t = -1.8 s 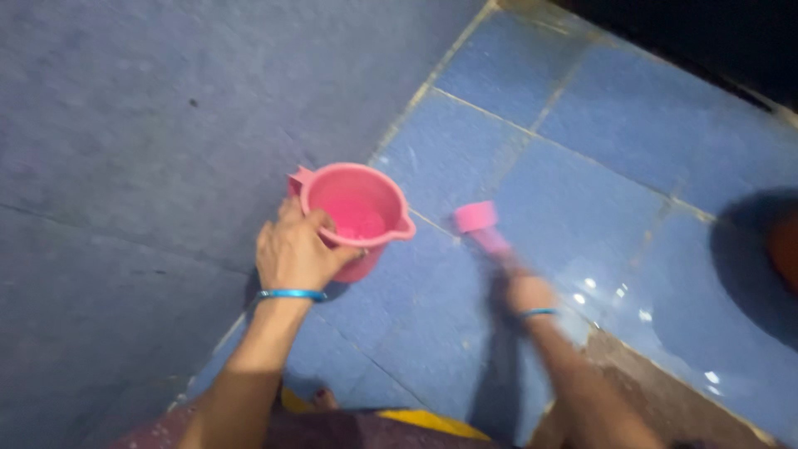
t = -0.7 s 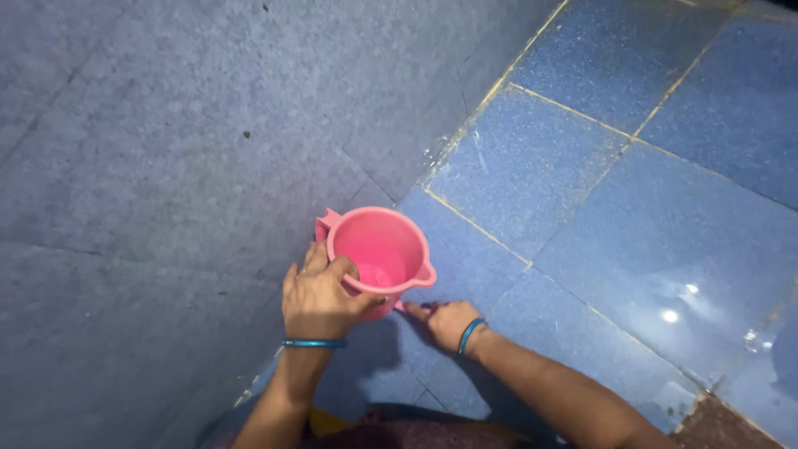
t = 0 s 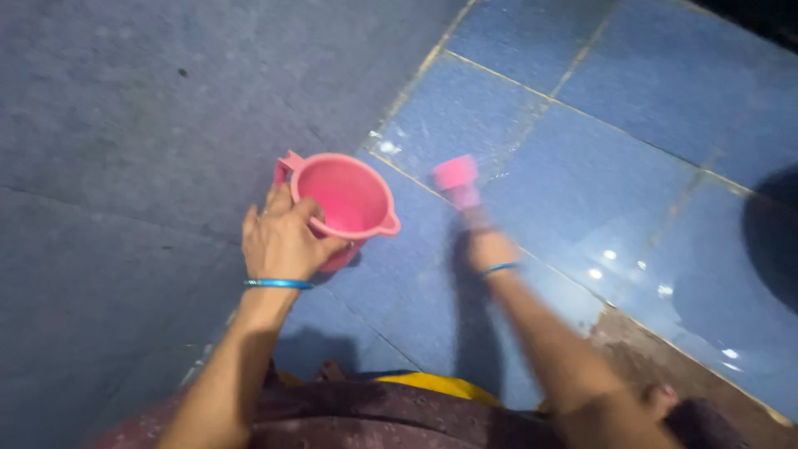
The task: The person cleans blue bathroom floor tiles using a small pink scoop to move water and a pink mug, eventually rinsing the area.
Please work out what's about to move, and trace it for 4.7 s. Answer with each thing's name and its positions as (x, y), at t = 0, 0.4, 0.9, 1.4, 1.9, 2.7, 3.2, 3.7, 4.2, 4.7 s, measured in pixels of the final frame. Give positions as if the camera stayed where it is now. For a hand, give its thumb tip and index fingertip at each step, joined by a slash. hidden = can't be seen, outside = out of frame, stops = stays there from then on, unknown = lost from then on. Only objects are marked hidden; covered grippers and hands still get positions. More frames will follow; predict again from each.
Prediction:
pink plastic mug: (340, 206) (365, 208) (360, 223) (397, 226) (504, 138) (427, 190) (476, 227) (698, 198) outside outside
small pink scoop-shaped brush: (463, 191) (518, 202) (490, 220) (742, 176) (524, 129) (768, 200) (655, 215) (729, 187) outside outside
left hand: (348, 238)/(315, 218) (363, 250)/(334, 223) (363, 259)/(335, 227) (406, 262)/(383, 221) (496, 167)/(481, 119) (430, 225)/(401, 198) (477, 261)/(466, 214) (672, 225)/(666, 181) outside outside
right hand: (474, 240)/(478, 239) (536, 246)/(539, 242) (507, 270)/(510, 265) (699, 214)/(722, 210) (550, 171)/(552, 176) (769, 231)/(774, 225) (668, 261)/(675, 262) (724, 247)/(728, 214) outside outside

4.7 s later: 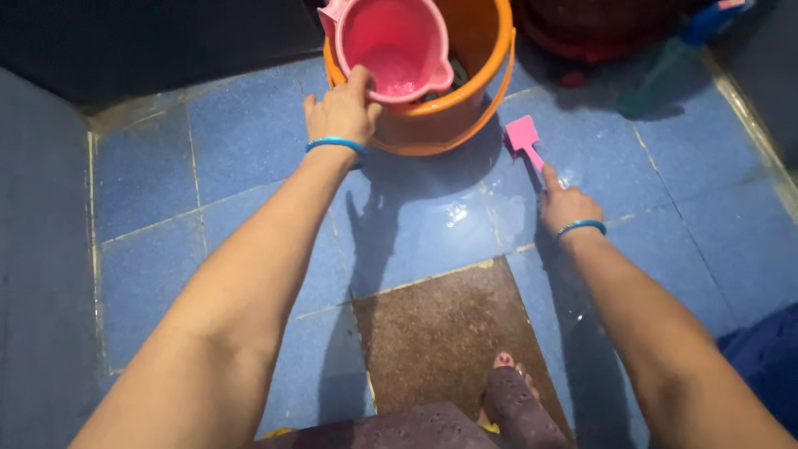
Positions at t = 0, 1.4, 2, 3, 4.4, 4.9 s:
pink plastic mug: (391, 47) (252, 171) (178, 224) hidden outside (718, 365)
small pink scoop-shaped brush: (530, 148) (506, 197) (452, 245) (567, 256) (596, 250) (567, 260)
orange bucket: (439, 90) (283, 169) (199, 167) stops
left hand: (384, 102)/(373, 80) (241, 256)/(224, 204) (181, 246)/(149, 191) unknown
right hand: (548, 197)/(551, 167) (532, 257)/(523, 218) (491, 293)/(476, 261) (581, 297)/(580, 274) (586, 316)/(594, 289) (581, 280)/(589, 272)

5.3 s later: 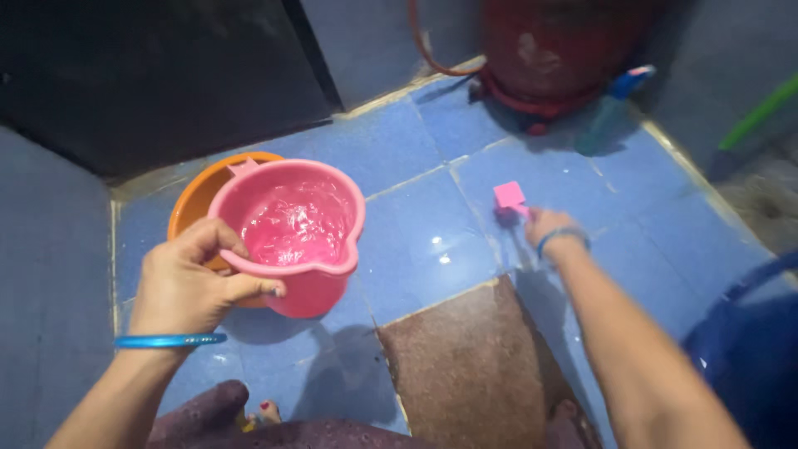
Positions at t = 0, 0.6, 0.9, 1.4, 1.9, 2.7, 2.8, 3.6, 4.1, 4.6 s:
pink plastic mug: (294, 232) (358, 155) (337, 174) (294, 236) (315, 281) (381, 267) (362, 248) (273, 251) (306, 250) (303, 231)
small pink scoop-shaped brush: (515, 203) (477, 183) (408, 229) (521, 200) (378, 324) (500, 214) (484, 218) (338, 246) (455, 182) (474, 160)
left hand: (277, 285)/(244, 265) (341, 209)/(319, 186) (326, 220)/(302, 202) (287, 282)/(254, 267) (306, 328)/(274, 307) (375, 304)/(352, 286) (360, 291)/(337, 277) (273, 286)/(250, 279) (298, 286)/(278, 265) (303, 269)/(281, 256)
right hand: (523, 224)/(526, 213) (499, 213)/(499, 196) (440, 255)/(430, 238) (526, 224)/(530, 214) (407, 354)/(402, 343) (490, 251)/(495, 244) (476, 261)/(481, 247) (376, 261)/(379, 257) (460, 220)/(466, 214) (467, 197)/(471, 193)

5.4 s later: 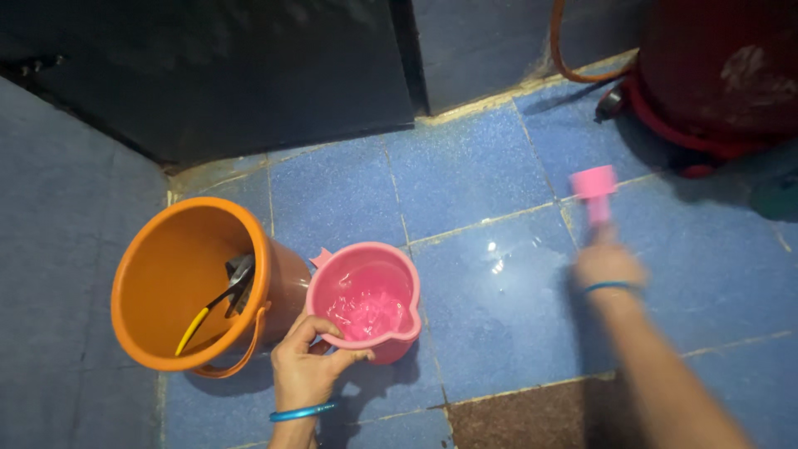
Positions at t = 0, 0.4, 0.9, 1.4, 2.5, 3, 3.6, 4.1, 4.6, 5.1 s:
pink plastic mug: (367, 301) (365, 295) (343, 299) (371, 317) (442, 328) (477, 406) (451, 336) (456, 352) (449, 339) (456, 352)
small pink scoop-shaped brush: (597, 198) (347, 237) (485, 192) (667, 219) (472, 387) (554, 286) outside (618, 221) (487, 287) outside
left hand: (365, 349)/(339, 337) (367, 348)/(338, 336) (348, 351)/(320, 339) (369, 374)/(339, 356) (428, 384)/(405, 359) (451, 447)/(437, 399) (440, 388)/(416, 358) (438, 403)/(418, 373) (432, 389)/(413, 362) (440, 401)/(424, 374)
right hand: (583, 252)/(595, 240) (414, 257)/(418, 244) (502, 242)/(502, 236) (644, 267)/(657, 257) (492, 395)/(484, 374) (556, 345)/(557, 327) (748, 342)/(770, 322) (624, 278)/(622, 270) (529, 347)/(513, 314) outside

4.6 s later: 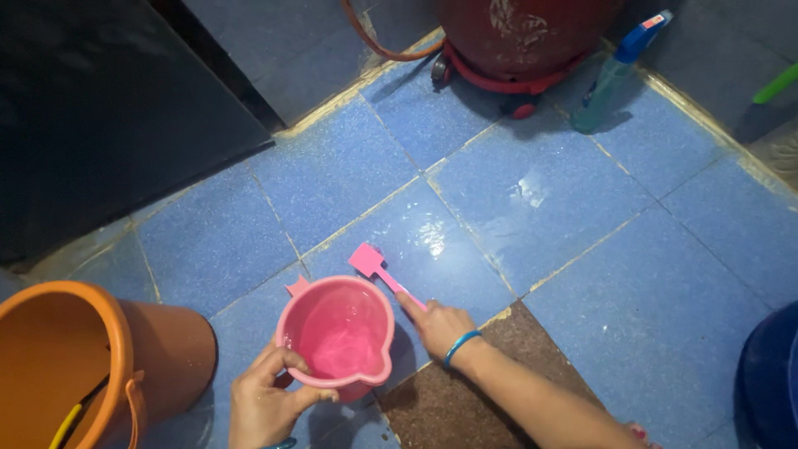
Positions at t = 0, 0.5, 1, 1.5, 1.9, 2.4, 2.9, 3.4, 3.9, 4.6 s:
pink plastic mug: (338, 335) (345, 346) (388, 342) (383, 343) (371, 351) (316, 363) outside outside (417, 421) outside
small pink scoop-shaped brush: (380, 272) (679, 177) (527, 197) (488, 222) (606, 190) (597, 253) (586, 323) (526, 313) (474, 304) outside
left hand: (333, 390)/(306, 371) (341, 399)/(317, 380) (376, 395)/(351, 369) (372, 398)/(346, 367) (361, 410)/(333, 378) (316, 424)/(280, 397) outside outside outside/(371, 423) outside
right hand: (434, 312)/(413, 288) (641, 224)/(661, 210) (553, 252)/(553, 240) (510, 282)/(511, 259) (603, 249)/(617, 249) (380, 350)/(393, 340) (579, 363)/(592, 337) (436, 443)/(432, 412) (476, 380)/(486, 366) outside

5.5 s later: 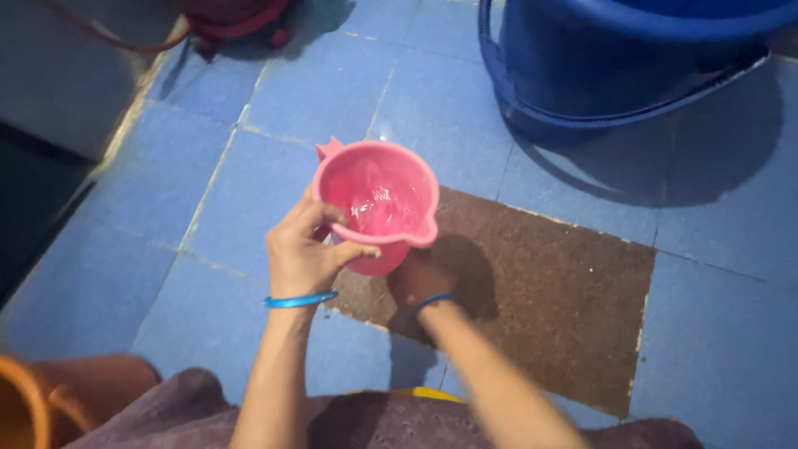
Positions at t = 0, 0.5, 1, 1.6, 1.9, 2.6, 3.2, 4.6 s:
pink plastic mug: (375, 203) (386, 197) (316, 274) (296, 262) (308, 268) (332, 259) (316, 257) (250, 261)
small pink scoop-shaped brush: (627, 222) (707, 246) (393, 279) (643, 279) (381, 257) (493, 209) (517, 207) (504, 199)
left hand: (380, 246)/(345, 219) (384, 241)/(351, 215) (325, 317)/(263, 305) (327, 290)/(270, 289) (333, 299)/(289, 294) (347, 290)/(312, 276) (330, 287)/(298, 276) (279, 297)/(259, 295)
right hand: (415, 272)/(420, 258) (659, 266)/(668, 278) (415, 319)/(412, 299) (612, 295)/(634, 288) (392, 269)/(402, 269) (480, 256)/(490, 256) (495, 253)/(513, 227) (504, 252)/(521, 238)

